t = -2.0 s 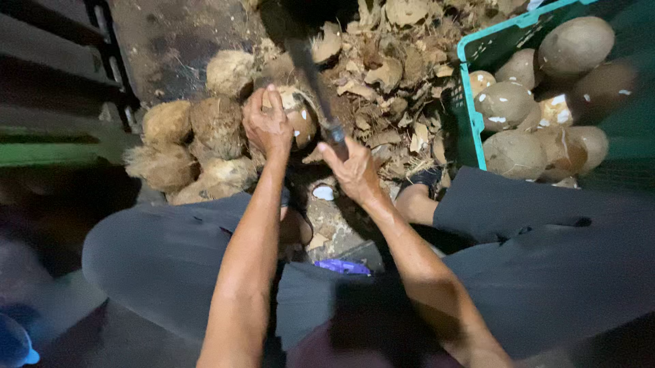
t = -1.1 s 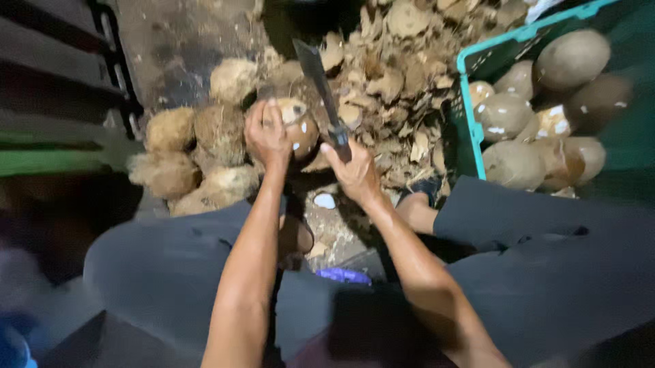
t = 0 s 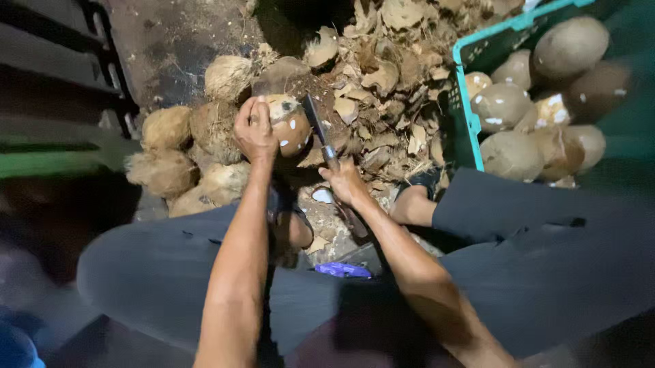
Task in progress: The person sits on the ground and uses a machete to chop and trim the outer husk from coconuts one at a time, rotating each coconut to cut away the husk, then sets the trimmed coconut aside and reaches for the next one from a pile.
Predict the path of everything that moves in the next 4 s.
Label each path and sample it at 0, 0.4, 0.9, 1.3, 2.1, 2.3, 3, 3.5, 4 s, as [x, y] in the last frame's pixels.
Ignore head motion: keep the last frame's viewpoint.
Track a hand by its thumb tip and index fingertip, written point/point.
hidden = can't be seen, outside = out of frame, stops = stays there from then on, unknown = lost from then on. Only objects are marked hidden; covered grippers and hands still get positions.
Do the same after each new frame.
machete: [320, 135] [328, 115] [329, 117] [321, 133] [322, 132] [332, 133] [322, 110] [322, 118] [327, 95]
left hand: [260, 99]/[256, 98] [272, 106]/[249, 98] [278, 107]/[249, 109] [280, 107]/[247, 104] [286, 108]/[254, 108] [284, 102]/[247, 96] [260, 104]/[226, 112] [287, 105]/[248, 101] [282, 114]/[250, 102]
right hand: [314, 166]/[328, 177] [325, 151]/[339, 165] [325, 155]/[341, 171] [322, 162]/[335, 171] [327, 162]/[337, 168] [329, 165]/[342, 175] [323, 153]/[339, 169] stops

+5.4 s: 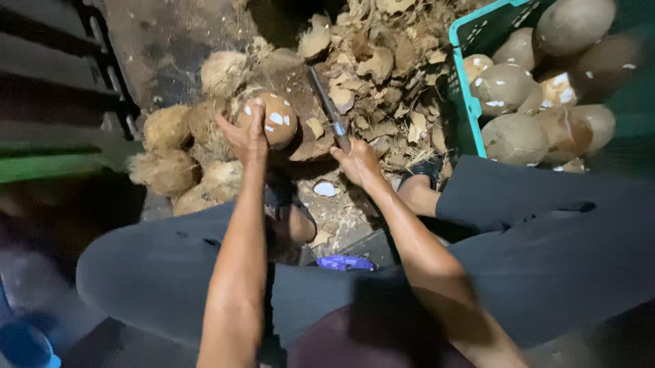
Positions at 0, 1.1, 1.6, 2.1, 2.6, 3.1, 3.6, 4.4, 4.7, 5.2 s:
partly shelled coconut: [267, 121] [274, 120] [280, 125] [279, 121] [279, 124] [277, 128] [286, 119] [287, 120] [285, 123] [274, 116]
machete: [329, 108] [307, 106] [311, 109] [317, 87] [311, 105] [317, 123] [318, 102] [327, 98] [327, 123] [326, 94]
left hand: [262, 97]/[224, 101] [254, 96]/[246, 93] [268, 102]/[253, 95] [265, 102]/[251, 97] [268, 105]/[253, 100] [262, 104]/[251, 96] [283, 100]/[255, 97] [278, 100]/[258, 98] [278, 97]/[257, 98] [262, 91]/[242, 91]
right hand: [333, 151]/[345, 158] [316, 146]/[335, 156] [316, 149]/[325, 148] [323, 145]/[332, 144] [323, 147]/[327, 150] [319, 152]/[328, 154] [328, 149]/[340, 159] [332, 146]/[345, 159] [329, 155]/[342, 161] [328, 142]/[340, 153]

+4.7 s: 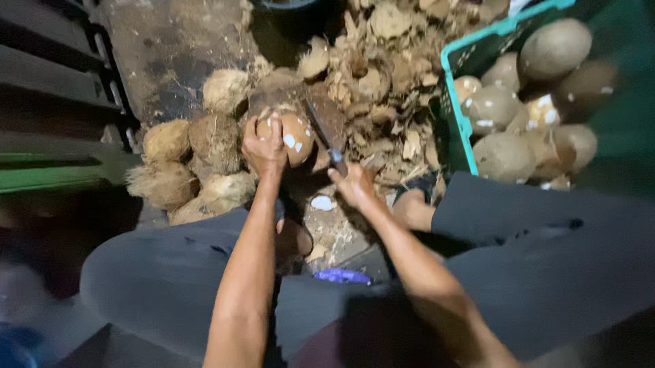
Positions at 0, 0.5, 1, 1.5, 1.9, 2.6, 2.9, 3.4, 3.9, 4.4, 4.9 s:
machete: [323, 136] [323, 108] [329, 97] [328, 99] [318, 114] [311, 127] [312, 118] [311, 129] [322, 108] [326, 100] [312, 122]
left hand: [277, 111]/[256, 111] [262, 105]/[242, 105] [275, 112]/[246, 119] [276, 111]/[248, 116] [275, 114]/[252, 108] [268, 108]/[260, 108] [267, 108]/[256, 110] [269, 108]/[257, 108] [269, 111]/[258, 111] [251, 113]/[251, 113] [246, 106]/[250, 111]
right hand: [326, 167]/[338, 173] [325, 155]/[336, 166] [331, 155]/[337, 165] [329, 155]/[332, 150] [324, 157]/[341, 168] [319, 162]/[330, 169] [324, 156]/[330, 163] [321, 162]/[323, 165] [325, 153]/[333, 160] [327, 151]/[337, 165] [318, 161]/[333, 173]

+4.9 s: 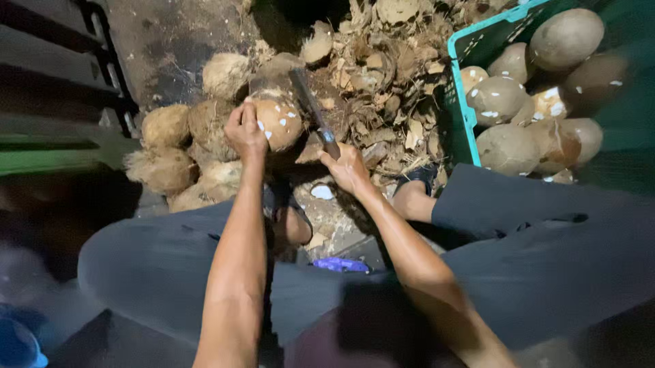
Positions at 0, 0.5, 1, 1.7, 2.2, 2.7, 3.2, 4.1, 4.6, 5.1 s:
machete: [313, 112] [309, 114] [327, 120] [331, 117] [321, 118] [309, 117] [319, 120] [307, 98] [304, 111] [312, 101]
left hand: [246, 94]/[250, 99] [269, 100]/[244, 97] [277, 99]/[250, 106] [276, 93]/[248, 109] [272, 96]/[244, 98] [269, 95]/[240, 97] [269, 94]/[241, 91] [256, 91]/[248, 91] [263, 95]/[255, 92] [269, 96]/[263, 92]
right hand: [319, 152]/[333, 164] [311, 155]/[325, 162] [327, 159]/[337, 169] [330, 148]/[338, 152] [324, 149]/[336, 149] [316, 153]/[330, 167] [322, 150]/[332, 154] [316, 144]/[327, 159] [315, 152]/[332, 162] [318, 145]/[335, 158]

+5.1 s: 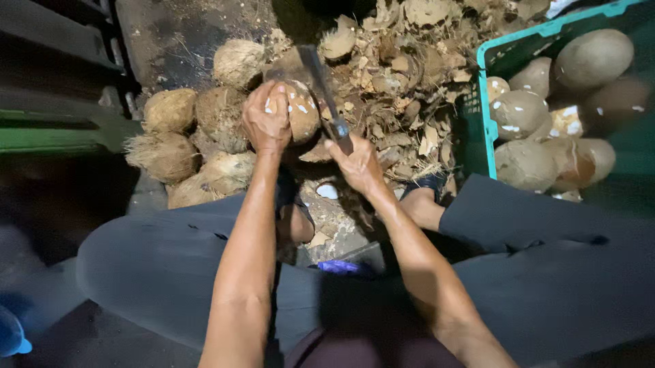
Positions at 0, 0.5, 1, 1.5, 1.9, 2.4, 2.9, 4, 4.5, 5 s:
machete: [325, 97] [316, 106] [325, 114] [332, 92] [322, 109] [325, 119] [326, 126] [324, 105] [341, 106] [330, 101]
left hand: [282, 89]/[274, 83] [280, 91]/[271, 84] [284, 92]/[274, 84] [275, 91]/[266, 88] [282, 92]/[269, 82] [286, 92]/[274, 81] [292, 92]/[277, 82] [284, 93]/[266, 95] [313, 103]/[272, 76] [297, 92]/[275, 84]
right hand: [328, 143]/[344, 159] [330, 151]/[343, 163] [324, 141]/[336, 127] [332, 144]/[342, 154] [326, 151]/[337, 158] [318, 155]/[326, 158] [319, 165]/[324, 173] [329, 147]/[340, 157] [339, 148]/[349, 156] [335, 149]/[345, 161]

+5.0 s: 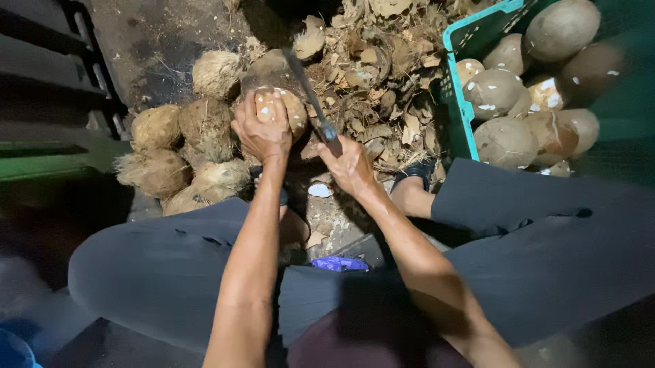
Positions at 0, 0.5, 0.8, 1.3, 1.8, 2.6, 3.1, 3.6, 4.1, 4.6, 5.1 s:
partly shelled coconut: [275, 117] [267, 117] [251, 119] [273, 119] [284, 110] [285, 112] [277, 118] [254, 117] [278, 115] stops
machete: [311, 101] [327, 107] [313, 110] [325, 105] [308, 106] [332, 110] [332, 110] [327, 103] [308, 112] [313, 111] [310, 118]
left hand: [278, 96]/[255, 91] [263, 97]/[243, 91] [261, 98]/[217, 97] [267, 98]/[247, 87] [267, 84]/[260, 89] [269, 85]/[255, 87] [295, 106]/[257, 88] [265, 112]/[236, 86] [277, 90]/[263, 84] [279, 91]/[265, 85] [287, 100]/[266, 86]
right hand: [321, 148]/[333, 159] [332, 151]/[342, 160] [324, 153]/[340, 161] [331, 148]/[349, 155] [330, 149]/[336, 151] [347, 150]/[351, 153] [333, 149]/[348, 162] [324, 147]/[340, 158] [317, 149]/[330, 156] [320, 150]/[333, 161] [321, 154]/[329, 161]

